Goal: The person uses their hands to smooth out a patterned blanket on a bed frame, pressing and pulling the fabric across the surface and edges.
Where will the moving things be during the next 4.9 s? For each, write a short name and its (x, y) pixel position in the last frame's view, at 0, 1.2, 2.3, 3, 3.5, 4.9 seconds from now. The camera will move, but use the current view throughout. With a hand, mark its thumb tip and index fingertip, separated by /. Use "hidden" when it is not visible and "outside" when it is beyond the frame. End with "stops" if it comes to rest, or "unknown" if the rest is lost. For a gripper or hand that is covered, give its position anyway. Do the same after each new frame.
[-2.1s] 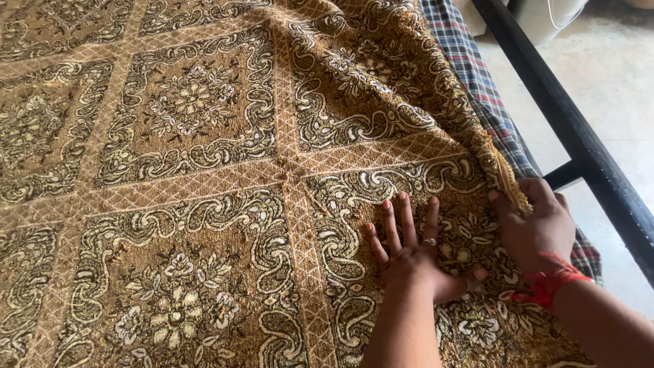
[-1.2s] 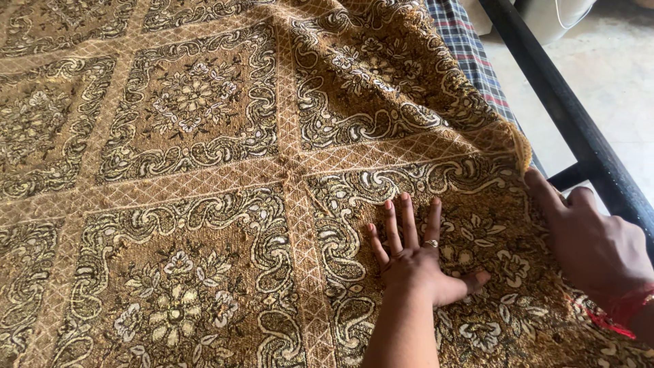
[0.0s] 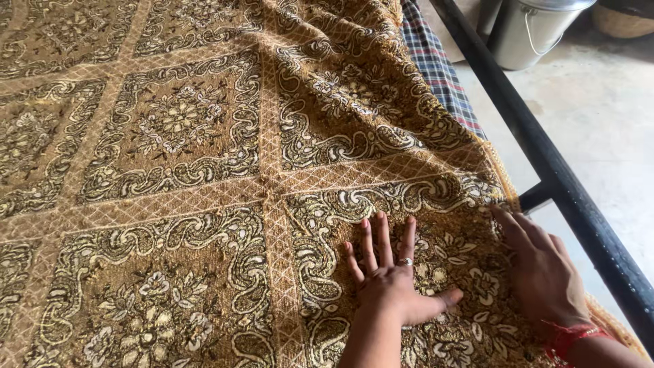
brown and gold patterned blanket: (271, 187) (268, 189) (264, 194) (266, 194) (263, 195) (271, 210)
left hand: (458, 294)/(406, 215) (459, 296)/(405, 215) (461, 290)/(403, 214) (464, 289)/(404, 215) (393, 219)/(385, 171) (380, 202)/(368, 166)
right hand: (519, 256)/(496, 207) (478, 233)/(498, 206) (473, 225)/(493, 200) (471, 225)/(490, 200) (463, 190)/(473, 177) (466, 185)/(480, 183)

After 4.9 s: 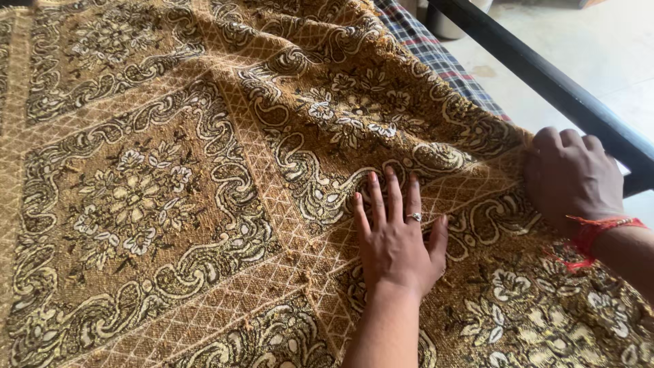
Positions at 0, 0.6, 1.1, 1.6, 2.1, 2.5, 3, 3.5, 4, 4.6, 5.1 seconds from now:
brown and gold patterned blanket: (301, 261) (296, 265) (288, 272) (282, 275) (226, 273) (228, 275) (245, 285) (253, 272) (257, 266) (251, 256) (249, 246)
left hand: (443, 215)/(410, 173) (435, 214)/(403, 172) (429, 223)/(396, 179) (423, 218)/(389, 176) (374, 208)/(342, 166) (377, 210)/(331, 174) (476, 258)/(404, 233) (475, 249)/(406, 220) (470, 243)/(396, 212) (459, 236)/(392, 203) (459, 239)/(395, 206)
right hand: (529, 159)/(545, 152) (535, 157)/(542, 149) (531, 173)/(532, 160) (527, 163)/(515, 151) (475, 171)/(476, 142) (489, 218)/(493, 174) (521, 250)/(533, 203) (525, 247)/(538, 201) (528, 244)/(537, 199) (482, 235)/(456, 197) (445, 169)/(430, 140)

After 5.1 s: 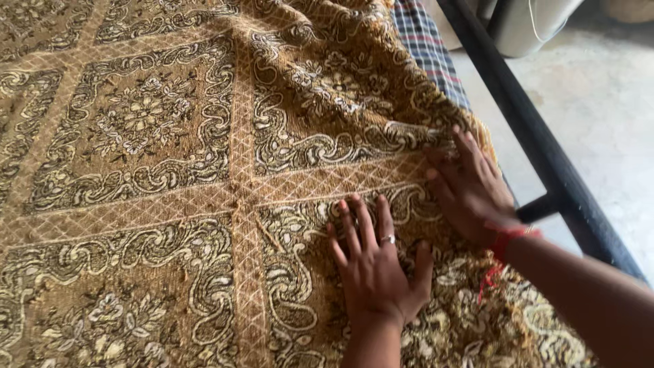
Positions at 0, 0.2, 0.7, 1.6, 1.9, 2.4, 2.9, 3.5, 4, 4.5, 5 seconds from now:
brown and gold patterned blanket: (243, 193) (240, 199) (241, 201) (244, 183) (241, 184) (240, 191) (232, 198) (236, 204) (233, 216) (230, 204) (231, 209)
left hand: (424, 238)/(375, 194) (416, 240)/(369, 195) (418, 238)/(365, 194) (414, 243)/(372, 193) (419, 241)/(372, 197) (393, 179)/(379, 194) (389, 179)/(374, 146) (388, 175)/(372, 143) (385, 171)/(366, 140) (385, 171)/(369, 142) (382, 171)/(367, 137)
right hand: (434, 175)/(430, 146) (426, 178)/(424, 146) (425, 180)/(421, 145) (428, 184)/(430, 151) (428, 184)/(431, 151) (431, 184)/(431, 152) (425, 189)/(424, 157) (427, 174)/(423, 148) (435, 127)/(452, 125) (451, 125)/(468, 103) (472, 146)/(481, 133)

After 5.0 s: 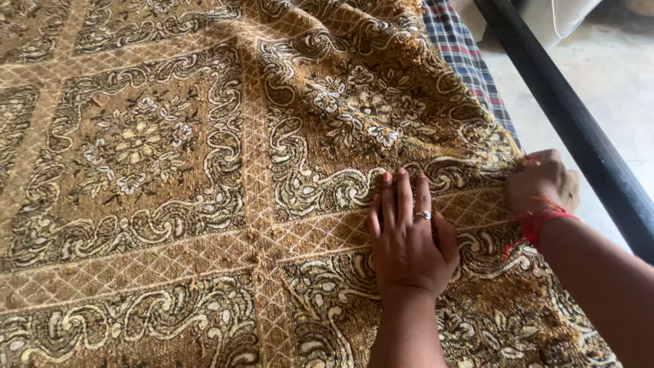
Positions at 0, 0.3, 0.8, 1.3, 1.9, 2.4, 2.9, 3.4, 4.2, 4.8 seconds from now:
brown and gold patterned blanket: (262, 245) (260, 250) (256, 246) (268, 214) (263, 222) (260, 224) (259, 222) (260, 229) (272, 243) (266, 234)
left hand: (435, 215)/(415, 174) (433, 212)/(412, 169) (420, 207)/(398, 164) (427, 183)/(405, 147) (421, 184)/(401, 145) (420, 182)/(399, 145) (419, 183)/(399, 147) (435, 172)/(399, 145) (414, 129)/(382, 104) (414, 126)/(380, 102)
right hand: (522, 177)/(532, 163) (515, 152)/(505, 151) (478, 143)/(486, 132) (467, 146)/(461, 104) (449, 140)/(471, 98) (444, 136)/(466, 93) (441, 138)/(462, 93) (443, 137)/(461, 90) (443, 138)/(456, 92) (448, 140)/(463, 94)

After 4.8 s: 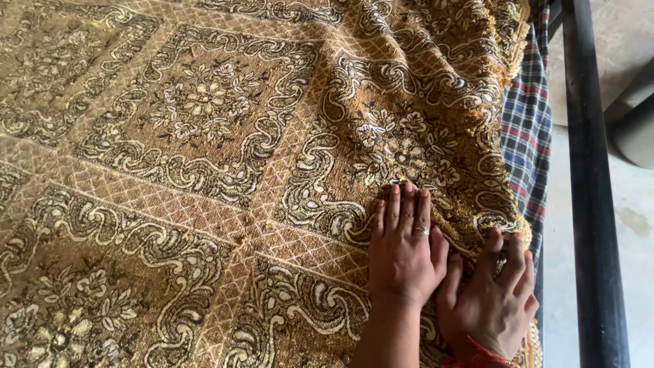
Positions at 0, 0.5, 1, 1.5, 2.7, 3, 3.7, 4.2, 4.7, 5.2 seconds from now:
brown and gold patterned blanket: (255, 230) (256, 209) (263, 191) (259, 207) (247, 203) (245, 203) (243, 198) (236, 212) (235, 197) (246, 197)
left hand: (434, 228)/(420, 187) (437, 228)/(424, 186) (441, 226)/(428, 184) (440, 227)/(427, 187) (431, 220)/(420, 181) (440, 223)/(435, 179) (467, 186)/(459, 151) (470, 209)/(459, 170) (469, 215)/(465, 174) (471, 217)/(463, 174)
right hand: (457, 261)/(501, 230) (456, 264)/(507, 237) (466, 241)/(505, 254) (501, 179)/(525, 176) (518, 182)/(520, 174) (509, 187)/(524, 163) (491, 205)/(519, 169) (493, 217)/(531, 190) (498, 225)/(527, 203) (504, 225)/(530, 194)

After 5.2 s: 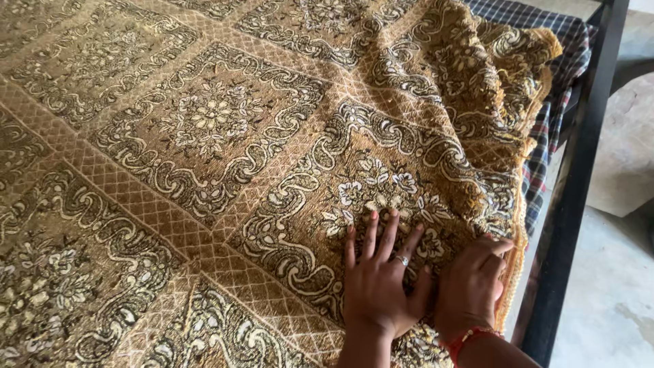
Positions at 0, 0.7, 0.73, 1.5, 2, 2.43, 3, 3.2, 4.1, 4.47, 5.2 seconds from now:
brown and gold patterned blanket: (209, 245) (204, 249) (204, 251) (198, 251) (198, 272) (195, 278) (206, 273) (206, 271) (207, 276) (200, 272) (196, 275)
left hand: (428, 265)/(418, 221) (423, 265)/(416, 221) (424, 266)/(416, 222) (421, 258)/(397, 227) (419, 219)/(408, 211) (445, 245)/(408, 215) (450, 238)/(409, 203) (449, 237)/(410, 203) (456, 238)/(412, 201) (453, 241)/(432, 188) (445, 242)/(429, 204)
right hand: (471, 270)/(493, 239) (461, 268)/(485, 237) (458, 269)/(485, 240) (450, 264)/(469, 244) (460, 260)/(474, 220) (464, 220)/(485, 190) (481, 197)/(481, 199) (469, 208)/(481, 204) (476, 217)/(474, 200) (484, 221)/(490, 199) (465, 233)/(472, 204)

